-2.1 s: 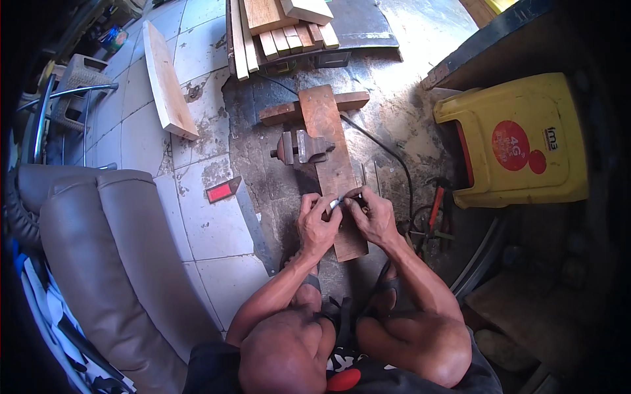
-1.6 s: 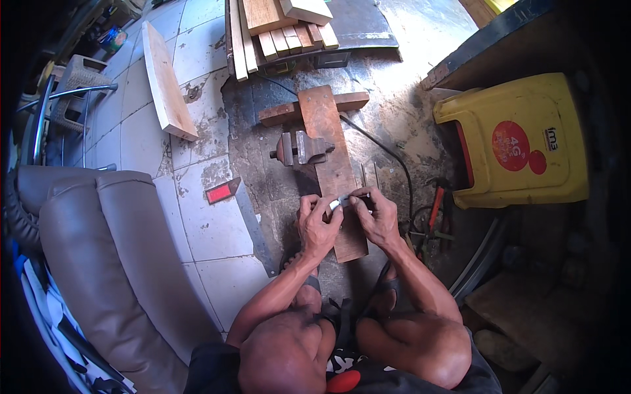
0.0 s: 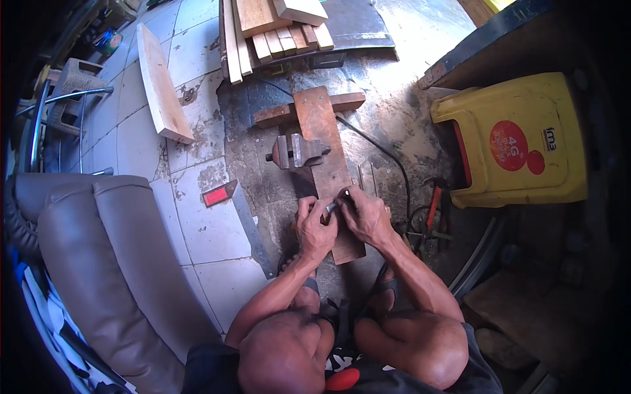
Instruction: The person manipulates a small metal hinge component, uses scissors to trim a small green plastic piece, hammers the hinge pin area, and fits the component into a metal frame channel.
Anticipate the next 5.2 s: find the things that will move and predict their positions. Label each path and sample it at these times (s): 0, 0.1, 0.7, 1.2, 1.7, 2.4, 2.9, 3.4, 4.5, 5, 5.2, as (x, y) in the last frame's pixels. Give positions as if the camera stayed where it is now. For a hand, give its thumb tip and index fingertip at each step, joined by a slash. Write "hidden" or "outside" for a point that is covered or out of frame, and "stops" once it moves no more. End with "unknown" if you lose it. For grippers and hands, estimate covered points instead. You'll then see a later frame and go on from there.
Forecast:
small notched metal plate with green back: (330, 208) (327, 208) (329, 208) (329, 206) (331, 205) (332, 207) (334, 208) (334, 208) (390, 195) (382, 207) (381, 209)
green-handled scissors: hidden hidden hidden hidden hidden hidden hidden hidden (408, 244) (398, 245) (395, 245)
thin metal scribing nail: (341, 198) (339, 198) (341, 198) (352, 190) (363, 202) (361, 209) (363, 210) (366, 211) hidden hidden hidden
left hand: (330, 213)/(328, 200) (330, 214)/(327, 200) (330, 213)/(327, 200) (333, 212)/(326, 199) (326, 211)/(318, 199) (326, 214)/(320, 211) (296, 215)/(289, 208) (327, 212)/(315, 206) (393, 193)/(387, 181) (387, 211)/(382, 192) (385, 212)/(378, 192)
right hand: (340, 202)/(343, 196) (340, 203)/(344, 197) (340, 204)/(344, 198) (346, 199)/(353, 189) (356, 208)/(365, 194) (368, 206)/(369, 202) (358, 210)/(361, 208) (373, 212)/(374, 216) (409, 263)/(408, 235) (396, 255)/(401, 241) (394, 255)/(400, 240)

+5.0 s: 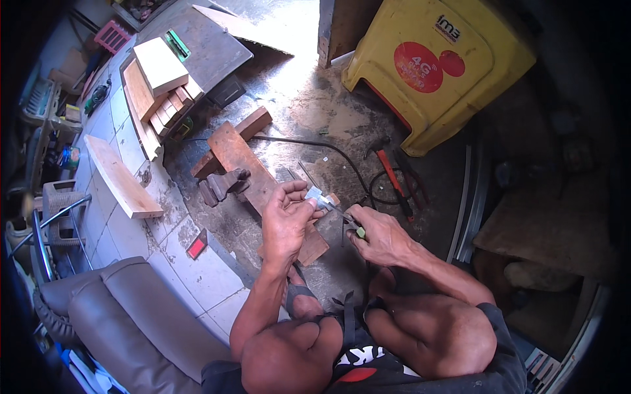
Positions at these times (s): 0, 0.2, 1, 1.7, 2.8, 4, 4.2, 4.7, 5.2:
small notched metal plate with green back: (315, 197) (316, 199) (312, 203) (313, 204) (314, 207) (319, 212) stops
green-handled scissors: (352, 225) (349, 226) (343, 226) stops
left hand: (314, 199)/(306, 184) (313, 201)/(303, 185) (310, 205)/(299, 191) (309, 206)/(298, 192) (310, 209)/(301, 198) (314, 216)/(309, 214) stops
right hand: (354, 235)/(354, 219) (352, 235)/(352, 219) (349, 238)/(343, 216) (349, 239)/(344, 218) (349, 241)/(346, 223) (347, 245)/(343, 227) stops

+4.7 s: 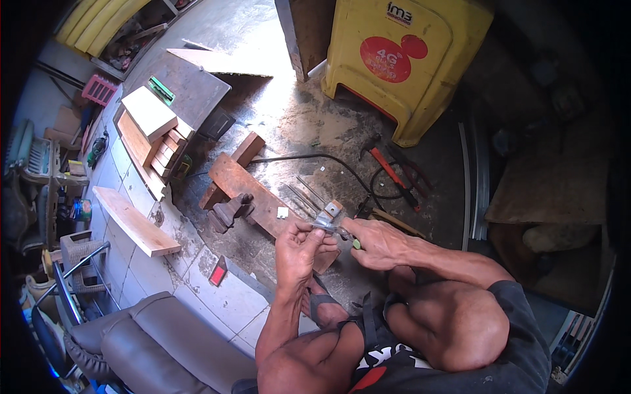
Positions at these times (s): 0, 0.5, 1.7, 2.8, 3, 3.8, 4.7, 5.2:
small notched metal plate with green back: (323, 223) (323, 223) (305, 214) (309, 218) (256, 229) (288, 225) (288, 219) (288, 218)
left hand: (319, 228)/(314, 227) (319, 228)/(314, 227) (299, 218)/(296, 216) (300, 220)/(297, 215) (257, 231)/(254, 229) (283, 228)/(281, 229) (284, 222)/(283, 224) (284, 221)/(283, 223)
right hand: (353, 247)/(349, 231) (355, 245)/(351, 232) (368, 249)/(353, 232) (357, 248)/(343, 237) (361, 250)/(350, 236) stops

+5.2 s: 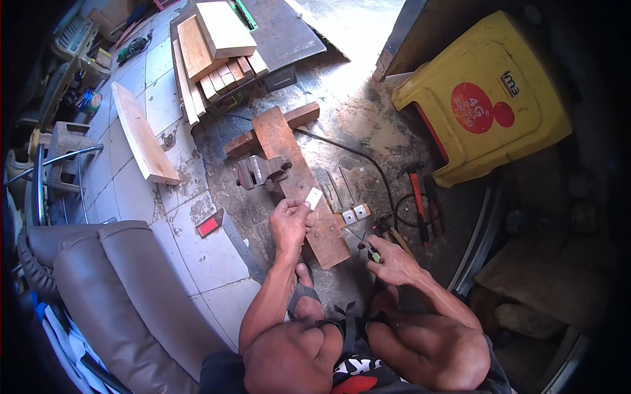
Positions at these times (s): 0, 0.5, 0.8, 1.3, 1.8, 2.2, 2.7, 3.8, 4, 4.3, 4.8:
small notched metal plate with green back: (312, 201) (309, 207) (309, 208) (309, 209) (323, 212) (326, 213) (335, 223) (311, 210) (309, 209) (310, 210) (292, 210)
green-handled scissors: (367, 247) (368, 245) (363, 245) (362, 244) (374, 230) (373, 240) (371, 251) (363, 248) (358, 253) (361, 247) (338, 265)
left hand: (307, 202)/(303, 203) (304, 209)/(300, 209) (303, 212)/(299, 212) (303, 211)/(299, 210) (314, 211)/(311, 208) (324, 217)/(322, 210) (329, 222)/(328, 216) (308, 210)/(303, 208) (306, 212)/(300, 212) (306, 214)/(301, 213) (283, 212)/(282, 209)
right hand: (371, 264)/(367, 245) (370, 263)/(366, 243) (368, 264)/(364, 245) (368, 264)/(363, 244) (366, 251)/(362, 238) (361, 256)/(357, 245) (361, 266)/(352, 262) (359, 263)/(352, 251) (357, 266)/(355, 254) (359, 262)/(358, 245) (324, 241)/(326, 211)

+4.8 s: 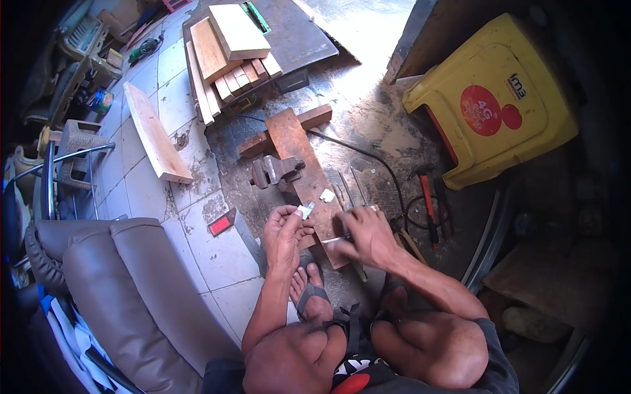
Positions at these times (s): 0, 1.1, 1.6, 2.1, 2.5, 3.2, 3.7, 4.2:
small notched metal plate with green back: (306, 210) (318, 215) stops
small square metal hinge plate: (327, 196) (332, 205) (331, 210) stops
left hand: (297, 212)/(295, 209) (312, 214)/(309, 211) (316, 214)/(313, 210) stops
right hand: (336, 241)/(339, 211) (341, 201)/(341, 202) (338, 209)/(337, 212) (337, 209)/(335, 212) (337, 209)/(335, 212) (337, 209)/(337, 212) (338, 209)/(337, 211) (340, 204)/(337, 208)

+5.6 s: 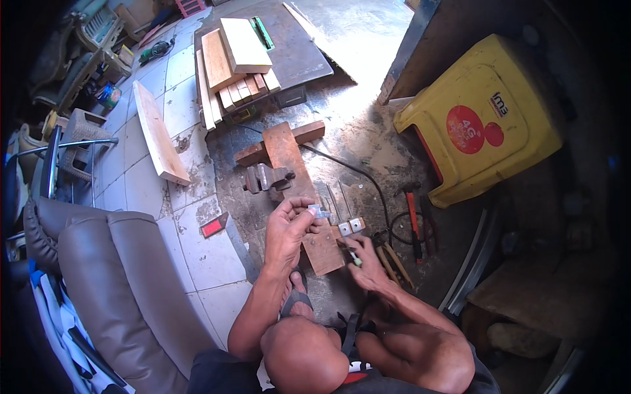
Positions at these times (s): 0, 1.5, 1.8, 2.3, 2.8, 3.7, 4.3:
small notched metal plate with green back: (317, 212) (319, 199) (318, 199) (320, 210) (324, 211) (324, 212) (327, 215)
green-handled scissors: (352, 255) (362, 244) (359, 245) (353, 245) (348, 243) stops
left hand: (312, 210)/(310, 203) (320, 199)/(322, 194) (309, 203)/(312, 196) (317, 207)/(317, 199) (319, 209)/(318, 202) (321, 210)/(319, 203) (324, 213)/(322, 206)
right hand: (352, 265)/(344, 239) (354, 259)/(352, 249) (352, 259)/(353, 247) (349, 260)/(348, 245) (345, 257)/(343, 240) (341, 257)/(338, 235) (342, 259)/(338, 231)

